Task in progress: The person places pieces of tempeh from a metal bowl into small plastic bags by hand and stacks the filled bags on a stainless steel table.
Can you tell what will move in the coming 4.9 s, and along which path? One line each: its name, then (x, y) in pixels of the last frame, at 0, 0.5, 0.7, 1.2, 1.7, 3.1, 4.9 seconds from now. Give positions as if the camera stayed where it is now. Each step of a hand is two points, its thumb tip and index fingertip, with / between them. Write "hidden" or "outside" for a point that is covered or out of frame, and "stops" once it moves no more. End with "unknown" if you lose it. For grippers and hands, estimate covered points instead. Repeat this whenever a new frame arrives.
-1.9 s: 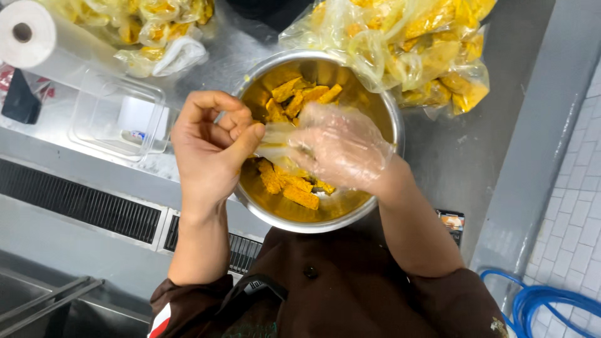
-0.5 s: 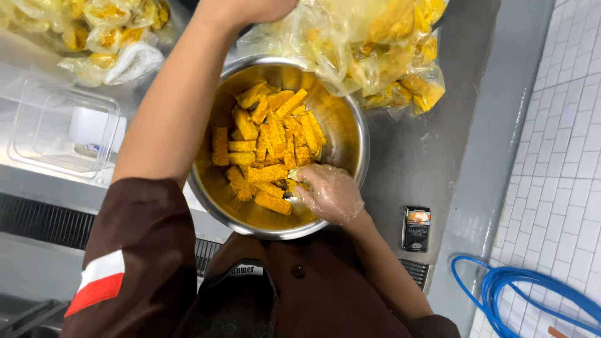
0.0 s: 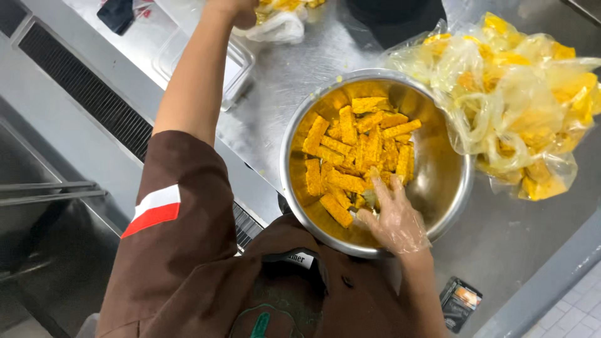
small clear plastic bag: (271, 18) (250, 11) (267, 10) (296, 76) (381, 131) (459, 170) hidden
yellow tempeh piece: hidden hidden hidden (392, 176) (408, 127) hidden hidden
left hand: (245, 23)/(256, 16) (264, 5)/(257, 5) (272, 4)/(270, 1) (312, 74)/(320, 61) (366, 121)/(394, 93) (435, 141)/(457, 136) unknown
right hand: (362, 209)/(378, 175) (368, 206)/(386, 174) (366, 208)/(378, 184) (404, 187)/(410, 166) (422, 138)/(432, 118) (403, 197)/(413, 184) (388, 164)/(417, 130)

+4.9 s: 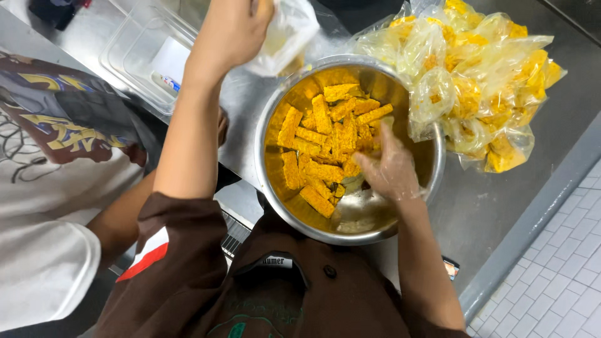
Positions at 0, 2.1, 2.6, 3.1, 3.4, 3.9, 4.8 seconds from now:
white plastic bag: hidden hidden (481, 40) outside stops
small clear plastic bag: hidden hidden hidden hidden hidden outside (304, 165)
right hand: (359, 157)/(382, 122) (373, 196)/(383, 174) (354, 199)/(364, 180) (353, 182)/(375, 149) (353, 182)/(370, 155) (358, 175)/(374, 147) (376, 186)/(385, 164)

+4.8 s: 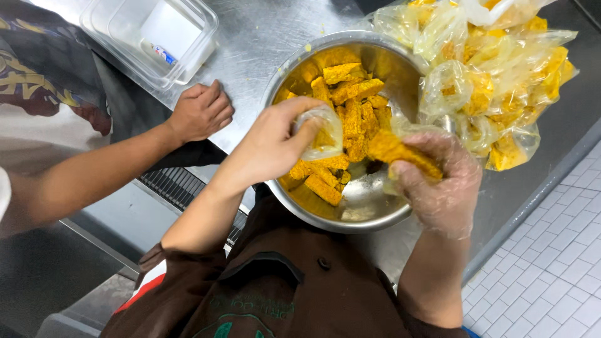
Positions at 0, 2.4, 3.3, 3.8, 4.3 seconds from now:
small clear plastic bag: hidden hidden hidden (256, 82) (290, 98)
right hand: (395, 159)/(407, 138) (362, 183)/(368, 170) (354, 136)/(355, 107) (312, 100)/(308, 83) (340, 107)/(354, 79)

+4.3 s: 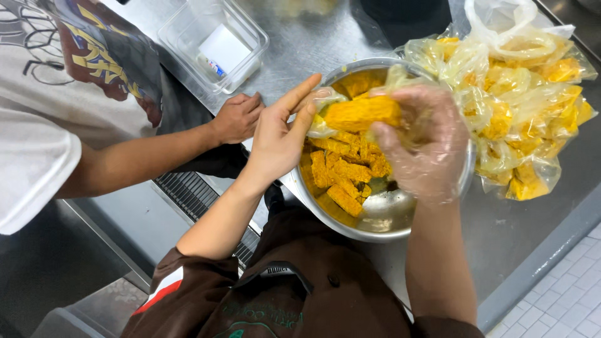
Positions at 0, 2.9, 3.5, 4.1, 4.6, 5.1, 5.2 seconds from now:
small clear plastic bag: hidden outside (322, 142) (363, 154) (378, 166) (380, 167) (383, 164)
yellow tempeh piece: hidden hidden (388, 165) (395, 169) (396, 174) (387, 169) (390, 166)
left hand: (314, 107)/(316, 75) outside (316, 136)/(326, 112) (359, 149)/(374, 127) (374, 162)/(394, 140) (383, 165)/(397, 145) (383, 158)/(396, 134)
right hand: (369, 119)/(384, 95) (366, 180)/(392, 155) (378, 178)/(395, 155) (408, 181)/(426, 164) (388, 182)/(403, 162) (386, 177)/(389, 156) (384, 169)/(385, 145)

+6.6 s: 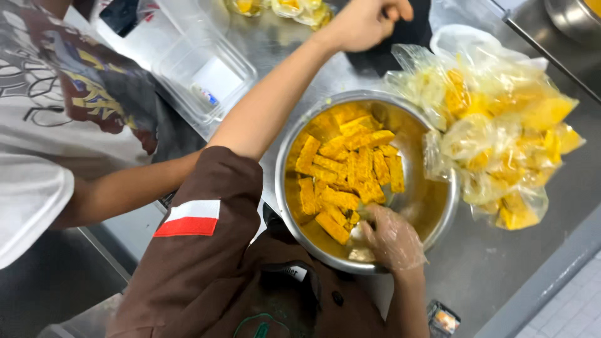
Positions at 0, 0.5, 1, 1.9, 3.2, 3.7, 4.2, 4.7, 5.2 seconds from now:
small clear plastic bag: hidden hidden (303, 95) (325, 175) (372, 216) (471, 182) hidden hidden hidden
yellow tempeh piece: hidden hidden hidden (350, 192) (372, 214) (447, 186) hidden hidden hidden
right hand: (365, 225)/(367, 214) (351, 206)/(379, 182) (373, 187)/(388, 158) (355, 207)/(367, 190) (383, 204)/(394, 201) (361, 229)/(366, 213) (346, 223)/(357, 198) (349, 228)/(360, 199) (340, 223)/(352, 202)

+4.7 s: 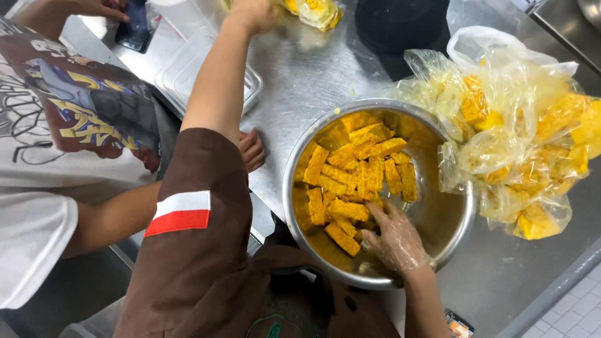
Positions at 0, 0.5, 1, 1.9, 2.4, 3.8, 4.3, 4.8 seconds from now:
small clear plastic bag: hidden (351, 3) (312, 142) (260, 262) (291, 244) (295, 244) (303, 247) (325, 252)
yellow tempeh piece: (349, 210) (349, 210) (351, 185) (275, 242) (299, 237) (302, 245) (314, 237) (320, 267)
left hand: (283, 9)/(273, 4) outside/(328, 14) (300, 133)/(310, 117) (250, 251)/(259, 233) (270, 252)/(274, 223) (293, 251)/(289, 224) (299, 269)/(288, 235) (315, 281)/(320, 251)
right hand: (361, 233)/(371, 204) (352, 228)/(363, 206) (356, 189)/(359, 170) (299, 240)/(284, 222) (315, 235)/(306, 217) (309, 245)/(298, 227) (320, 239)/(311, 212) (341, 233)/(336, 212)

